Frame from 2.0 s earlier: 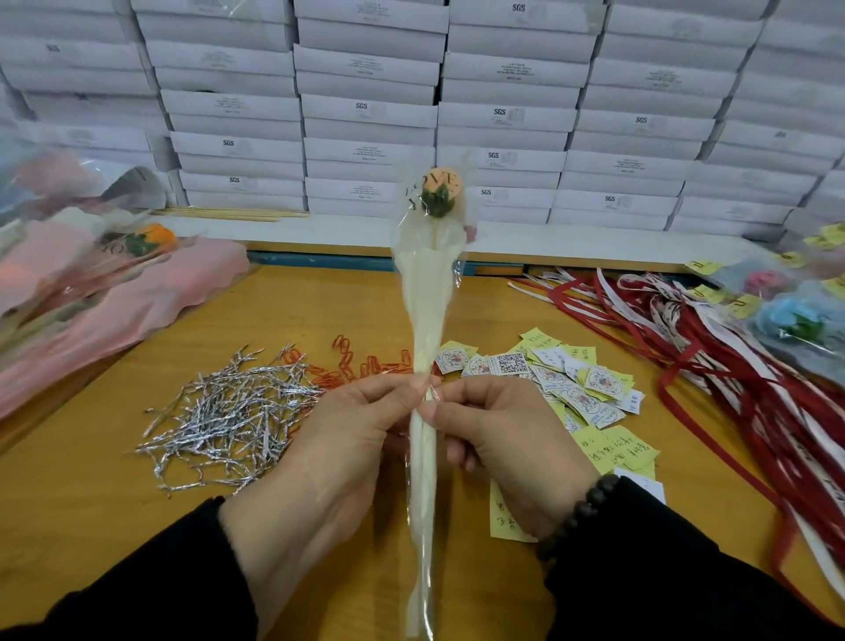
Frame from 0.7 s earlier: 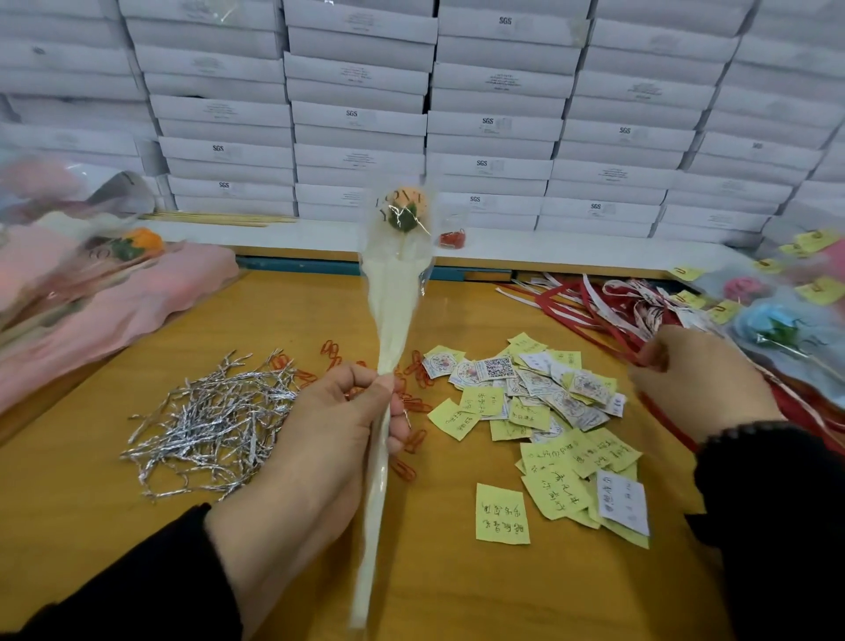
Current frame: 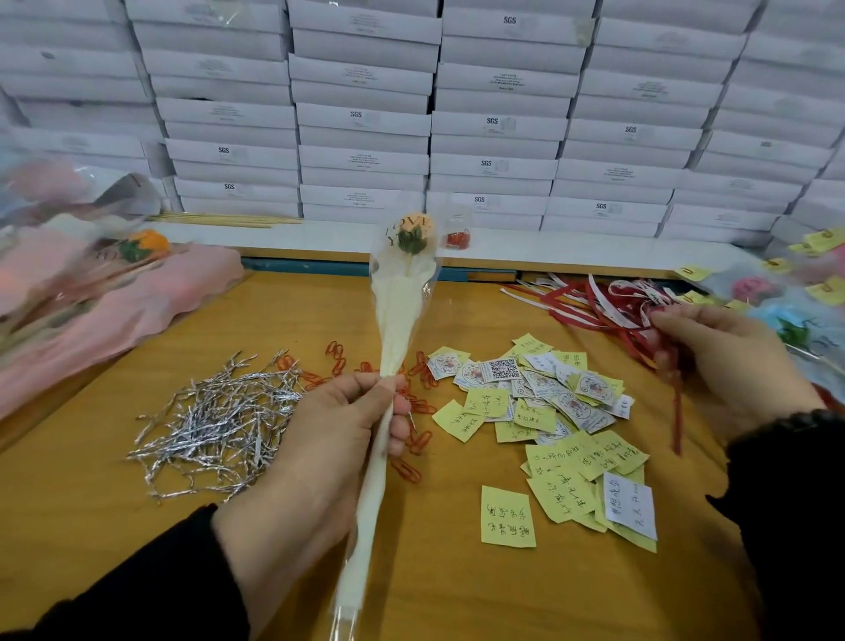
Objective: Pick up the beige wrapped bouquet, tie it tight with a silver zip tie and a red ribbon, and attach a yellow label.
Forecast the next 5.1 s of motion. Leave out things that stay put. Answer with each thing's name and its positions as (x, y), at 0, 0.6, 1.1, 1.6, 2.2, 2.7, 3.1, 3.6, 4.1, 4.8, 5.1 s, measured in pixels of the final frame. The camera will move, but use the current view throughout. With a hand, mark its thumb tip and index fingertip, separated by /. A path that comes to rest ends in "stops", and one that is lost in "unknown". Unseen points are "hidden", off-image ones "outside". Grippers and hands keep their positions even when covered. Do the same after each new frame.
beige wrapped flower bouquet: (391, 363) (401, 370) (391, 366) (414, 375) (431, 379) (443, 384) (445, 385) (437, 396) (429, 425) (415, 454) (413, 459)
red ribbon: (673, 363) (456, 389) (433, 401) (452, 422) (444, 403) (513, 490) (459, 405) (409, 388) (404, 412) (426, 471) (425, 447)
left hand: (398, 380)/(410, 379) (407, 380)/(425, 385) (400, 375)/(416, 375) (419, 384)/(433, 387) (434, 385)/(435, 392) (438, 385)/(452, 404) (418, 374)/(456, 415) (419, 384)/(409, 372) (406, 365)/(388, 322) (417, 407)/(422, 377) (415, 412)/(426, 402)
right hand: (647, 320)/(649, 319) (468, 409)/(446, 391) (455, 456)/(436, 451) (442, 388)/(445, 408) (440, 401)/(445, 398) (436, 388)/(444, 409) (440, 381)/(448, 396) (432, 400)/(439, 413) (421, 430)/(437, 443) (416, 440)/(430, 444) (456, 405)/(434, 407)

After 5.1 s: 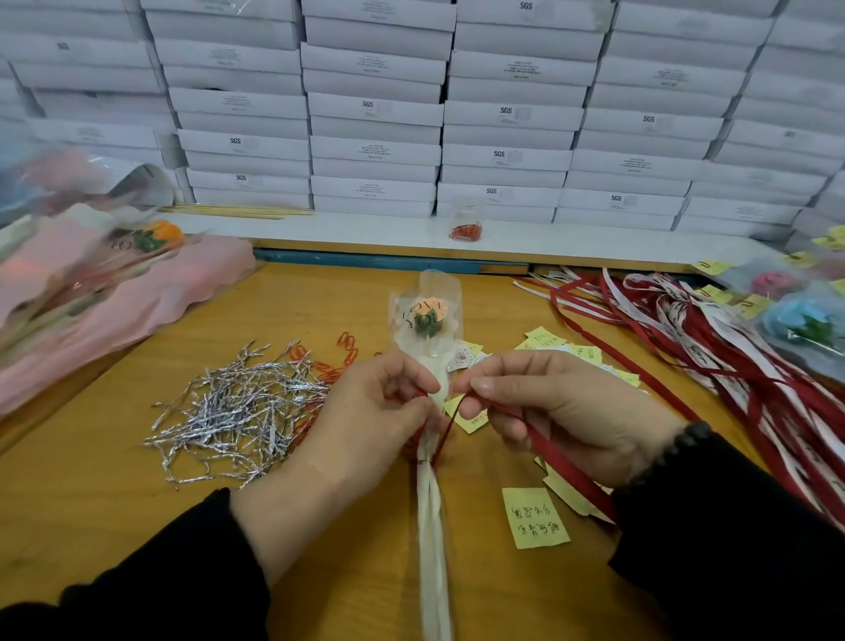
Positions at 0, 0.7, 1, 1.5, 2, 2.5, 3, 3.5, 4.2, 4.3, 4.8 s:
beige wrapped flower bouquet: (426, 449) (416, 456) (415, 461) (394, 501) (419, 464) (419, 475) (427, 451) (436, 450) (448, 440) (446, 440) (431, 441)
red ribbon: (445, 436) (447, 447) (448, 463) (445, 460) (440, 389) (434, 409) (442, 401) (439, 404) (433, 415) (434, 410) (430, 408)
left hand: (428, 403)/(440, 393) (428, 409)/(478, 328) (433, 408)/(462, 286) (433, 413)/(489, 314) (440, 417)/(466, 290) (458, 417)/(482, 293) (454, 405)/(456, 350) (434, 393)/(446, 393) (421, 394)/(425, 380) (424, 392)/(417, 372) (432, 393)/(439, 398)
right hand: (472, 395)/(449, 398) (538, 341)/(533, 333) (511, 355)/(526, 367) (484, 404)/(501, 420) (449, 384)/(444, 387) (433, 382)/(429, 410) (438, 389)/(442, 401) (434, 415)/(438, 379) (472, 406)/(453, 409) (476, 404)/(461, 408) (429, 407)/(429, 407)

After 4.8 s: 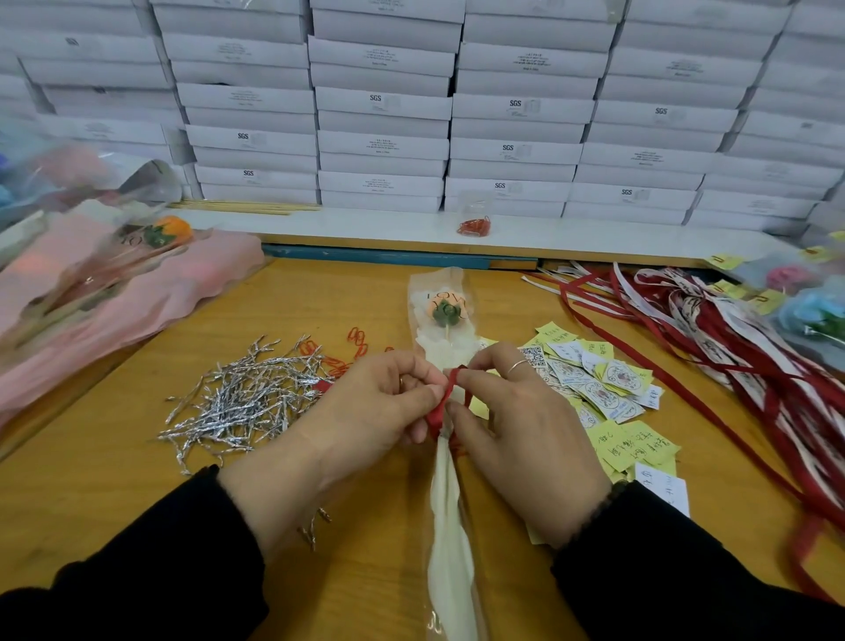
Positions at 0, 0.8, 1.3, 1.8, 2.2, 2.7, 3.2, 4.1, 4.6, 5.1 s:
beige wrapped flower bouquet: (444, 436) (438, 439) (446, 432) (452, 438) (455, 440) (461, 414) (462, 407) (423, 423) (430, 422) (439, 427)
red ribbon: (442, 403) (443, 430) (448, 435) (452, 446) (447, 445) (447, 406) (453, 397) (429, 418) (437, 418) (445, 411)
left hand: (444, 388)/(452, 393) (444, 413)/(429, 419) (399, 428)/(378, 427) (396, 424)/(382, 419) (427, 441)/(429, 418) (432, 416)/(427, 376) (434, 418)/(433, 414) (441, 383)/(448, 363) (437, 389)/(455, 373) (441, 403)/(446, 398)
right hand: (441, 402)/(441, 402) (463, 439)/(482, 443) (497, 454)/(509, 457) (502, 453)/(499, 432) (448, 444)/(459, 446) (463, 414)/(472, 429) (468, 403)/(475, 418) (427, 426)/(429, 435) (453, 410)/(435, 429) (466, 388)/(448, 365)

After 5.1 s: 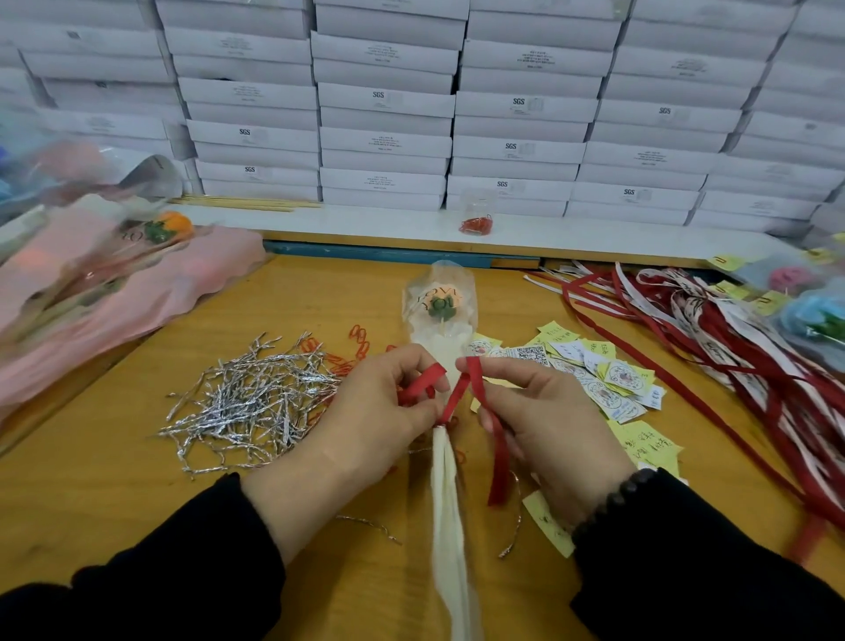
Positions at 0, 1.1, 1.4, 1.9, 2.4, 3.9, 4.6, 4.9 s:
beige wrapped flower bouquet: (441, 426) (452, 402) (453, 401) (457, 406) (424, 401) (444, 422) (449, 428) (454, 428)
red ribbon: (448, 410) (452, 398) (453, 398) (454, 400) (423, 393) (440, 397) (444, 400) (450, 407)
left hand: (444, 402)/(448, 396) (429, 349)/(438, 395) (428, 364)/(432, 417) (426, 357)/(436, 399) (419, 357)/(427, 352) (436, 372)/(441, 425) (438, 413)/(445, 414) (448, 417)/(446, 418)
right hand: (468, 387)/(450, 364) (482, 352)/(475, 349) (498, 389)/(478, 387) (463, 386)/(463, 379) (434, 398)/(436, 408) (450, 401)/(417, 388) (441, 406)/(426, 392) (442, 413)/(448, 412)

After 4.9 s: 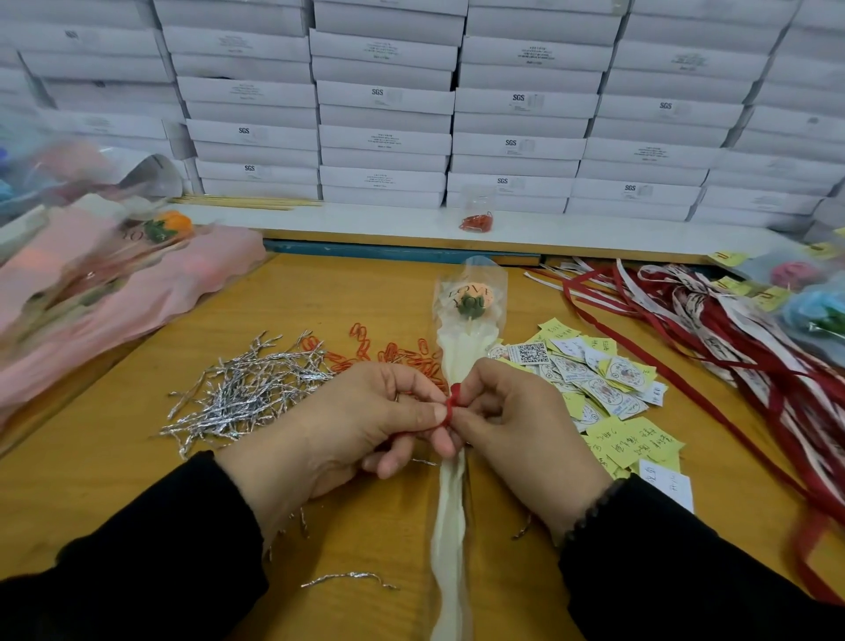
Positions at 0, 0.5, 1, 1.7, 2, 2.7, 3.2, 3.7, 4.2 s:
beige wrapped flower bouquet: (454, 426) (457, 428) (475, 427) (474, 428) (476, 428) (465, 432) (460, 435) (465, 429) (474, 384)
red ribbon: (450, 404) (452, 415) (458, 423) (466, 416) (464, 424) (457, 420) (464, 436) (458, 421) (467, 384)
left hand: (448, 414)/(446, 415) (442, 407)/(436, 414) (425, 401)/(420, 406) (425, 398)/(427, 408) (426, 399)/(428, 410) (453, 390)/(448, 419) (468, 403)/(449, 428) (444, 371)/(429, 410) (424, 346)/(412, 380)
right hand: (442, 411)/(449, 410) (447, 412)/(455, 415) (480, 415)/(483, 421) (496, 399)/(510, 400) (492, 413)/(497, 410) (488, 419)/(455, 393) (470, 404)/(445, 395) (468, 425)/(466, 413) (475, 388)/(479, 386)

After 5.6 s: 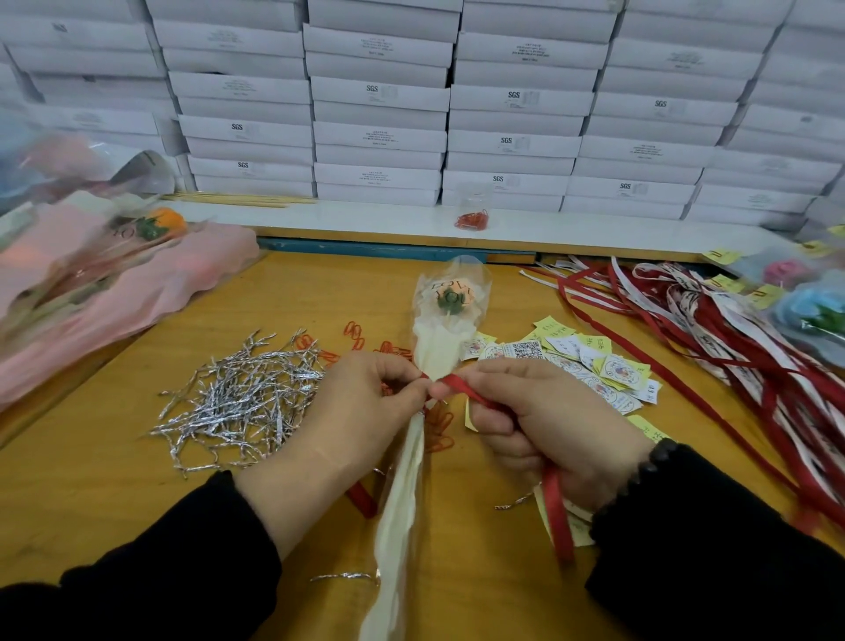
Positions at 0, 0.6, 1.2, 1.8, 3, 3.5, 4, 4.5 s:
beige wrapped flower bouquet: (420, 403) (431, 405) (424, 400) (439, 403) (443, 393) (445, 398) (452, 402) (454, 404)
red ribbon: (452, 383) (431, 410) (428, 392) (457, 385) (439, 381) (430, 384) (388, 416) (449, 379)
left hand: (434, 379)/(439, 397) (437, 378)/(442, 391) (426, 370)/(438, 386) (451, 377)/(461, 399) (428, 360)/(430, 374) (422, 381)/(444, 366) (440, 414)/(452, 416) (444, 395)/(454, 389)
right hand: (463, 371)/(430, 394) (438, 401)/(448, 423) (462, 378)/(463, 395) (476, 402)/(448, 385) (467, 372)/(453, 389) (430, 386)/(441, 433) (435, 386)/(404, 409) (449, 391)/(453, 389)

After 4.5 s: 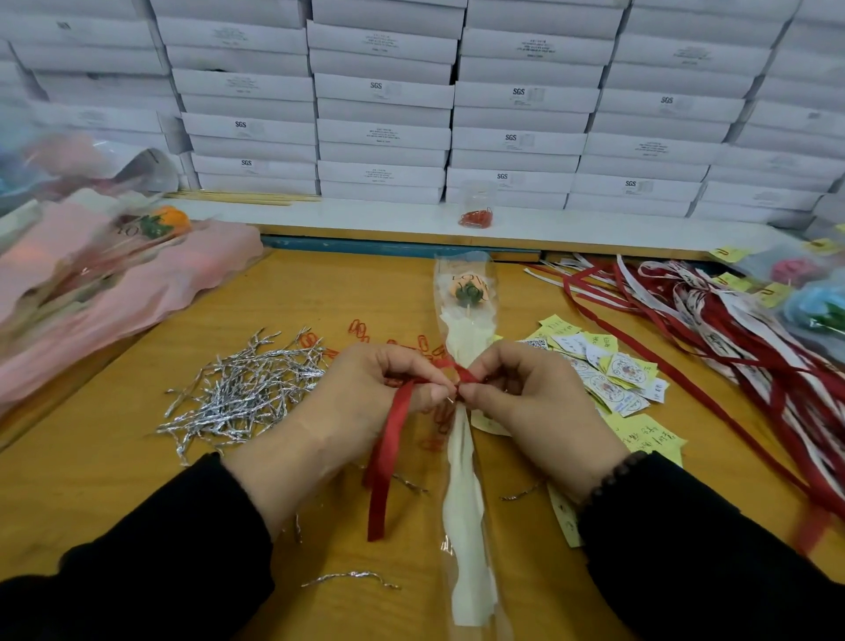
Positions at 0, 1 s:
red ribbon: (456, 378) (461, 409)
left hand: (451, 394)/(461, 387) (402, 398)/(445, 396)
right hand: (456, 389)/(459, 388) (575, 343)/(585, 292)

